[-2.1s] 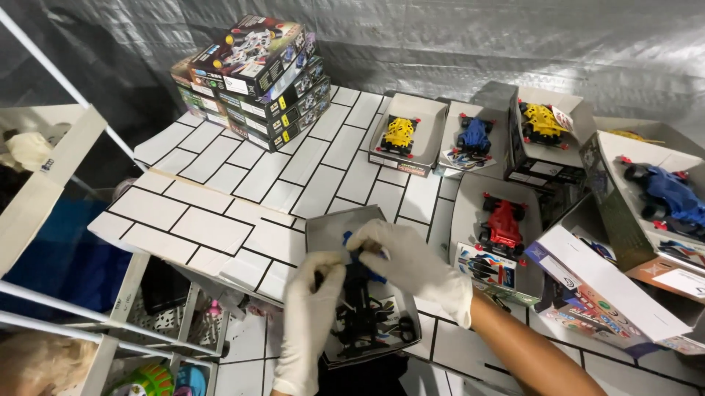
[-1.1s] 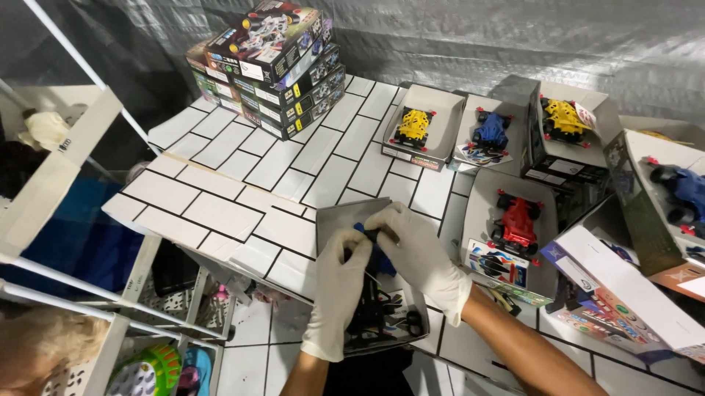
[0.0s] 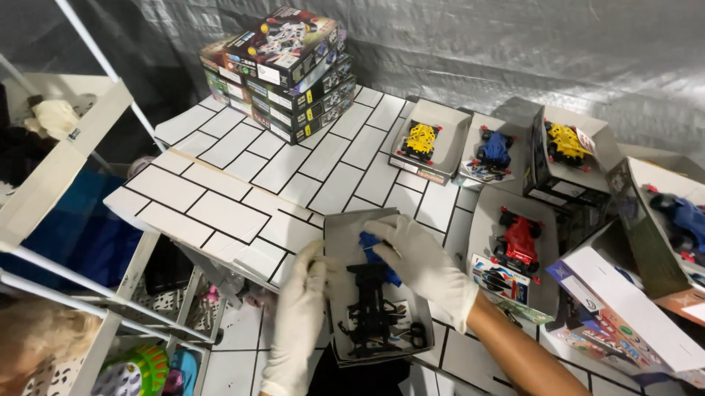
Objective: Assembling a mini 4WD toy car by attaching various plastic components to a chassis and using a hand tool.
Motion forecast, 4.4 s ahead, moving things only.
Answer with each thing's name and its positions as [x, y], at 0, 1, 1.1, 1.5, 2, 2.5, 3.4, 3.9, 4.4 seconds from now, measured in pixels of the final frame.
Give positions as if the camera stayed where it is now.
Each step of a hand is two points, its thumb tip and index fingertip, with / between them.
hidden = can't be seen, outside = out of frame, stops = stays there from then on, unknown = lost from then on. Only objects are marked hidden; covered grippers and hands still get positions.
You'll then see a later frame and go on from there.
black toy car chassis: [370, 306] [373, 308] [373, 307] [372, 307] [369, 305] [375, 281] [377, 293] [366, 295] [348, 289]
blue car body shell: [379, 257] [378, 253] [378, 253] [378, 253] [376, 251] [370, 242] [370, 242] [370, 242] [371, 258]
left hand: [319, 268]/[321, 239] [361, 264]/[365, 256] [363, 263]/[367, 257] [372, 260]/[379, 257] [345, 282]/[351, 280] [343, 286]/[341, 275] [375, 285]/[366, 249] [367, 290]/[355, 251] [348, 289]/[341, 254]
right hand: [375, 247]/[364, 224] [375, 257]/[370, 248] [377, 255]/[373, 245] [392, 250]/[379, 238] [375, 265]/[373, 245] [383, 272]/[376, 251] [376, 263]/[360, 251] [370, 277]/[351, 252] [378, 258]/[378, 254]

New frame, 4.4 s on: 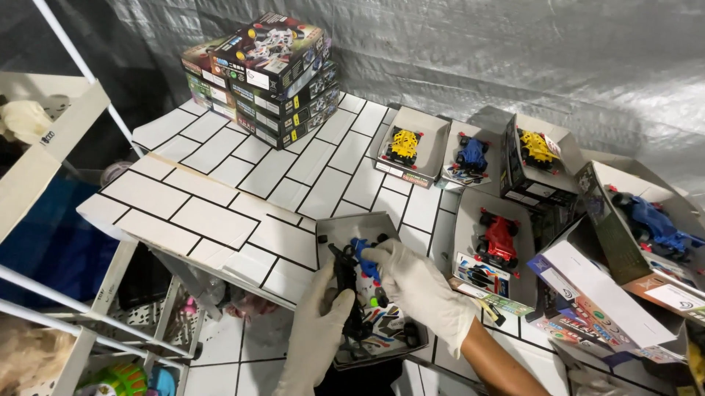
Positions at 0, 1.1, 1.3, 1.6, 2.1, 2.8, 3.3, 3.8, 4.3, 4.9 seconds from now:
black toy car chassis: [348, 291] [364, 281] [371, 284] [367, 294] [355, 294] [354, 268] [358, 265] stops
blue car body shell: [367, 261] [381, 259] stops
yellow-handled pliers: hidden [521, 336] [521, 336] [521, 336] [521, 336] [521, 336] [522, 339] [530, 344] [490, 361] [437, 353]
left hand: [349, 291]/[339, 258] [361, 296]/[348, 259] [365, 300]/[357, 269] [329, 300]/[328, 285] [330, 313]/[321, 288] [348, 325]/[330, 289] [381, 368]/[358, 338] [383, 366]/[363, 348] [377, 367]/[365, 365] [381, 325]/[385, 314]
right hand: [373, 260]/[374, 256] [375, 293]/[374, 268] [383, 288]/[385, 267] [378, 292]/[376, 270] [402, 274]/[402, 255] [372, 319]/[387, 301] [521, 353]/[532, 338] [531, 360]/[540, 352] [486, 370]/[483, 379] [431, 369]/[437, 369]

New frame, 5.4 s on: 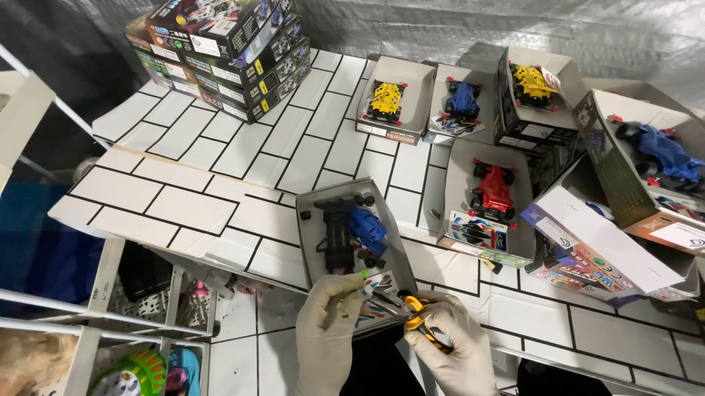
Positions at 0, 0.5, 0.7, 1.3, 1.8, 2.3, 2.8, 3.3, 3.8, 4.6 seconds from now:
black toy car chassis: [338, 235] [338, 235] [338, 235] [338, 235] [338, 235] [338, 235] [338, 235] [338, 235] [338, 235] [262, 262]
blue car body shell: [368, 230] [368, 230] [368, 230] [368, 230] [368, 230] [368, 230] [368, 230] [368, 230] [368, 230] [307, 247]
yellow-handled pliers: [413, 316] [412, 317] [406, 320] [467, 311] [475, 291] [487, 299] stops
grey cardboard parts tray: [355, 255] [355, 255] [355, 255] [355, 255] [355, 255] [350, 263] [347, 262] [348, 246] [352, 242] [279, 284]
left hand: [360, 294]/[365, 284] [370, 301]/[376, 291] [362, 291]/[374, 295] [380, 290]/[378, 289] [361, 289]/[344, 279] [330, 289]/[302, 265] [323, 287]/[304, 281] [315, 266]/[312, 268] [308, 263]/[310, 264] [215, 309]/[209, 283]
right hand: [407, 330]/[412, 324] [408, 332]/[420, 330] [401, 333]/[424, 337] [455, 326]/[468, 330] [467, 308]/[482, 305] [399, 268]/[418, 255] [392, 258]/[409, 250] [406, 253]/[391, 229] [413, 244]/[397, 228] [420, 259]/[412, 233]

